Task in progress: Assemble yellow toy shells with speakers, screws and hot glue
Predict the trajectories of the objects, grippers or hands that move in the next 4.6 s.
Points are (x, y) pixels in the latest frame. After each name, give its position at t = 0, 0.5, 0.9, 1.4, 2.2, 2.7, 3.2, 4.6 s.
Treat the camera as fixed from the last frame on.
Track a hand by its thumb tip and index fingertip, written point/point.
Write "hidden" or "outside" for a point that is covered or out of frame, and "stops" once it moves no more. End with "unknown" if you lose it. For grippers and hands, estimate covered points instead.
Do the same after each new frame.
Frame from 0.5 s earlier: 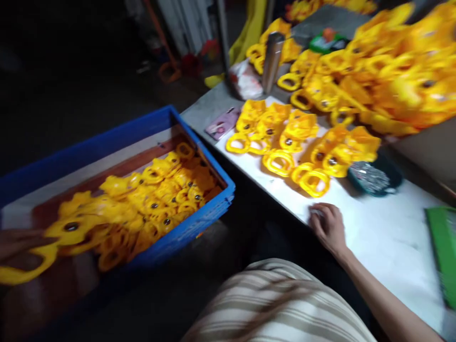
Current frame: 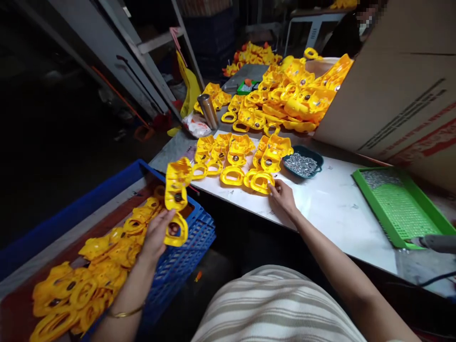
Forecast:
yellow toy shell half with handle and knob: (269, 162) (366, 201) (362, 221) (364, 218) (378, 216) stops
yellow toy shell half with handle: (176, 198) (286, 196) (323, 205) (331, 205) stops
small round speaker with wires: (269, 162) (360, 199) (358, 220) hidden hidden (370, 222) (365, 221) (356, 219)
small round speaker with wires: (178, 198) (283, 196) (319, 204) (326, 207) hidden hidden (326, 205) (326, 205)
left hand: (176, 205)/(174, 212) (287, 208)/(281, 212) (321, 216)/(315, 215) (337, 231)/(335, 221) (370, 225)/(364, 224) (376, 220)/(359, 221) (361, 282)/(369, 262) (364, 236)/(362, 231)
right hand: (269, 184)/(270, 184) (361, 235)/(355, 229) (376, 256)/(368, 246) (352, 221)/(350, 221) (375, 213)/(370, 217) (372, 225)/(368, 217) (369, 223)/(364, 219) (359, 224)/(352, 217)

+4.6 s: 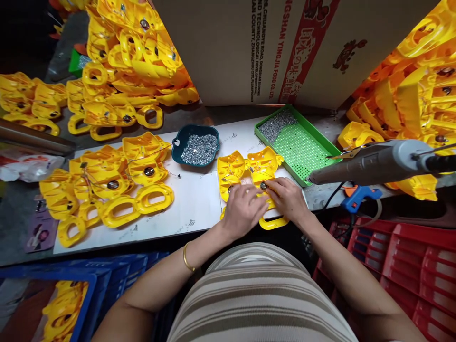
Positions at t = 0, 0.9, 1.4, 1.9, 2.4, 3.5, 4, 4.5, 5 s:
left hand: (268, 205)/(267, 199) (264, 187)/(265, 179) (265, 188)/(266, 180) (264, 187)/(265, 181) (263, 188)/(264, 183) (266, 228)/(264, 212) (264, 232)/(264, 222) (263, 232)/(263, 224) (267, 234)/(264, 224)
right hand: (268, 189)/(264, 184) (268, 187)/(267, 187) (269, 185)/(267, 184) (269, 186)/(266, 188) (267, 188)/(265, 189) (284, 189)/(284, 187) (286, 192)/(284, 190) (270, 198)/(267, 197) (270, 209)/(266, 200)

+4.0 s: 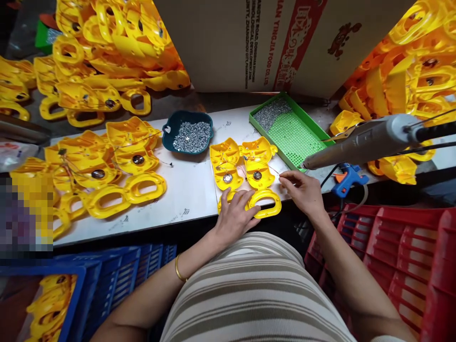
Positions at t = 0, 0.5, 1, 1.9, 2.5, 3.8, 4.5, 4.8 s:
small round speaker with wires: (227, 178) (227, 178) (227, 178) (229, 180) (218, 177) (228, 179) stops
left hand: (259, 218)/(259, 208) (258, 218)/(257, 210) (262, 220)/(259, 211) (233, 179)/(230, 179) (213, 172)/(216, 175) (223, 187)/(215, 167) (220, 189)/(214, 169) (224, 188)/(215, 172)
right hand: (280, 178)/(278, 177) (265, 185)/(262, 184) (265, 196)/(261, 188) (237, 180)/(229, 176) (222, 186)/(222, 175) (230, 181)/(231, 179) (227, 185)/(226, 183) (233, 184)/(231, 181)

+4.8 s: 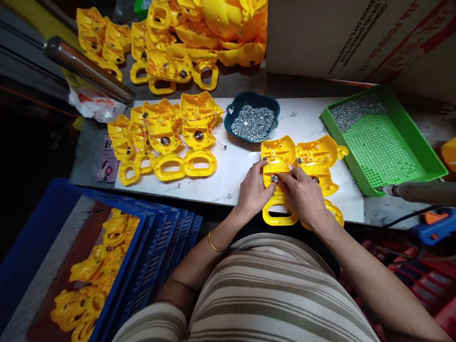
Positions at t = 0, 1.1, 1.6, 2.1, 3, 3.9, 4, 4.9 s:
left hand: (269, 183)/(265, 164) (267, 183)/(266, 166) (268, 183)/(265, 167) (262, 177)/(258, 166) (277, 164)/(282, 160) (279, 183)/(280, 182) (280, 183)/(281, 183) (263, 180)/(266, 178)
right hand: (279, 182)/(276, 177) (305, 173)/(303, 168) (295, 171)/(293, 168) (300, 168)/(295, 167) (300, 169)/(295, 168) (301, 185)/(299, 175) (290, 188)/(291, 176) (289, 184)/(286, 183)

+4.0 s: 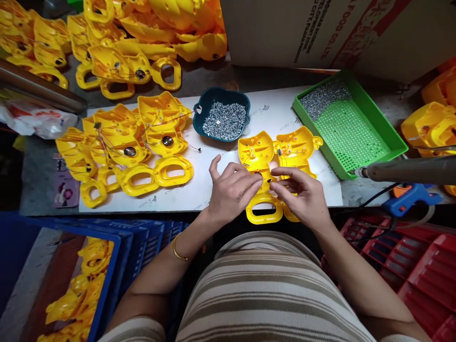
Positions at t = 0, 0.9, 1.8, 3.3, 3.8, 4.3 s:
left hand: (261, 182)/(263, 181) (243, 182)/(245, 179) (254, 205)/(251, 204) unknown
right hand: (272, 186)/(272, 173) (271, 182)/(268, 181) (263, 192)/(262, 191) (264, 209)/(252, 205) (266, 221)/(253, 217) (305, 232)/(307, 234)

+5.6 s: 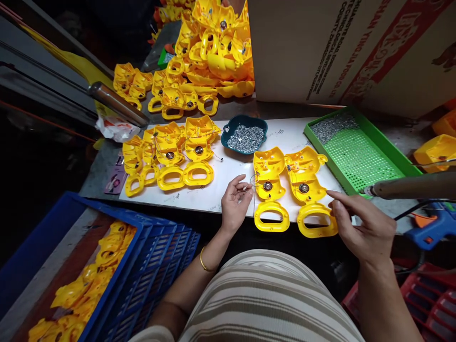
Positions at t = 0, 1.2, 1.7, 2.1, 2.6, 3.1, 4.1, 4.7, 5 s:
right hand: (333, 207)/(329, 193) (336, 210)/(331, 203) (335, 211)/(332, 203) (336, 211)/(332, 204) (348, 211)/(344, 200) (336, 204)/(330, 191) (276, 177)/(277, 175) (278, 166)/(278, 167) (277, 176)/(277, 177)

